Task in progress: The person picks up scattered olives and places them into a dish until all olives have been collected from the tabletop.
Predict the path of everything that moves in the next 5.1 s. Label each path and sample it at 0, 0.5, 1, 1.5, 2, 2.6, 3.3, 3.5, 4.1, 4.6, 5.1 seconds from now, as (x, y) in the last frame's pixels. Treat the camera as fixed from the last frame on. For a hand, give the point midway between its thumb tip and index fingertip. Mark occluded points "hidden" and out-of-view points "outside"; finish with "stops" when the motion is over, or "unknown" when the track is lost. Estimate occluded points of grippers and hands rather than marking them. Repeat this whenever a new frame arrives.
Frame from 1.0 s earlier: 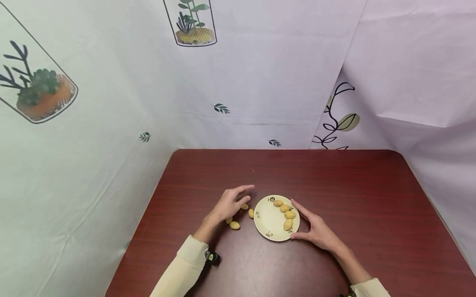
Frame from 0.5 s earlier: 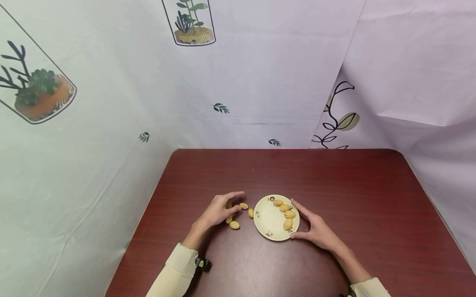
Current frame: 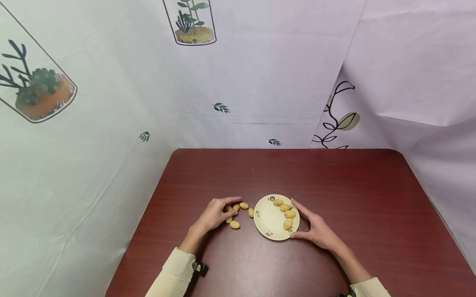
yellow olive: (236, 208) (236, 206) (236, 204) (236, 199) (247, 198) (259, 199) (269, 203) stops
left hand: (236, 207) (236, 208) (235, 205) (235, 198) (246, 197) (259, 200) (269, 204) (270, 204) (270, 204) (270, 204) (261, 197)

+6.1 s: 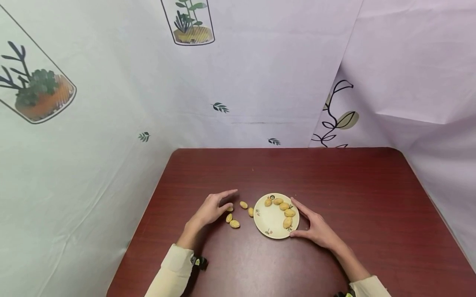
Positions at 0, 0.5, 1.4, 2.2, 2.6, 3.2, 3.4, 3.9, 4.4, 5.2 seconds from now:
yellow olive: (231, 209) (231, 209) (229, 202) (241, 196) (253, 197) (269, 203) (274, 207) stops
left hand: (232, 199) (229, 207) (228, 203) (240, 197) (252, 199) (269, 205) (273, 209) stops

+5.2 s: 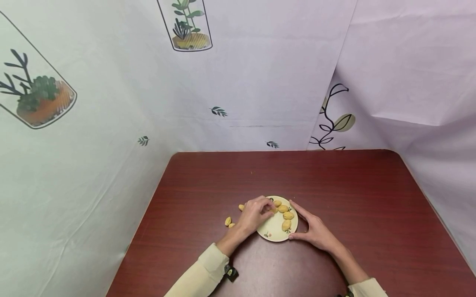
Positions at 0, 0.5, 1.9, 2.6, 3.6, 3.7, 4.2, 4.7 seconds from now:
left hand: (272, 214) (271, 211) (238, 203) (239, 208) (241, 208) (241, 208) (240, 205) (245, 202)

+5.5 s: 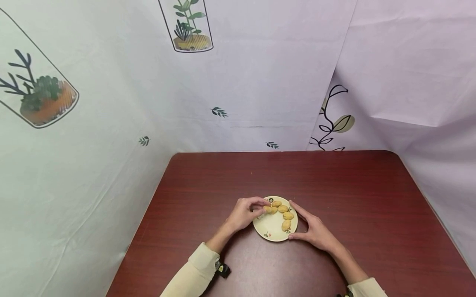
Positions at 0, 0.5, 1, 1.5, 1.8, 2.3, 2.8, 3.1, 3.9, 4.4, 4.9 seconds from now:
yellow olive: (268, 209) (274, 214) stops
left hand: (266, 210) (273, 214) (275, 216) (274, 218) (274, 217) (267, 207) (256, 201) (248, 200) (249, 211) (250, 214) (249, 215)

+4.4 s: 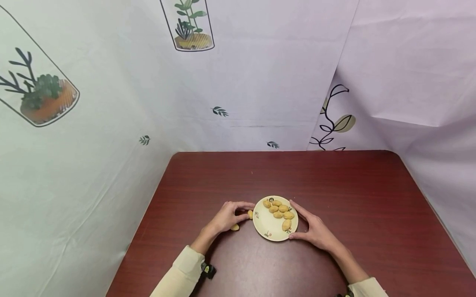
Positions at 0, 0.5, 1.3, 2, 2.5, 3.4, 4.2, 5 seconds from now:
yellow olive: (250, 214) (250, 214) (251, 207) (263, 212) (271, 217) (272, 219) (274, 220) (278, 220)
left hand: (250, 214) (249, 215) (249, 209) (262, 213) (270, 217) (271, 219) stops

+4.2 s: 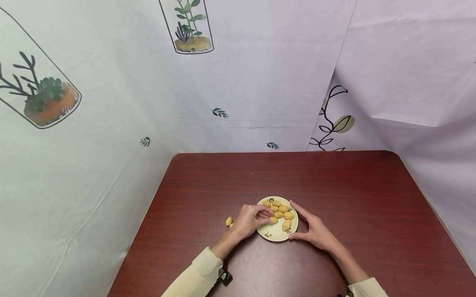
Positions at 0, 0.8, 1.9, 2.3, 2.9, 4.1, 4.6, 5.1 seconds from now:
yellow olive: (231, 226) (231, 226) (231, 226) (231, 226) (235, 226) (243, 216) (257, 210) (268, 216)
left hand: (272, 221) (273, 223) (247, 209) (235, 215) (235, 229) (242, 220) (257, 214) (266, 219)

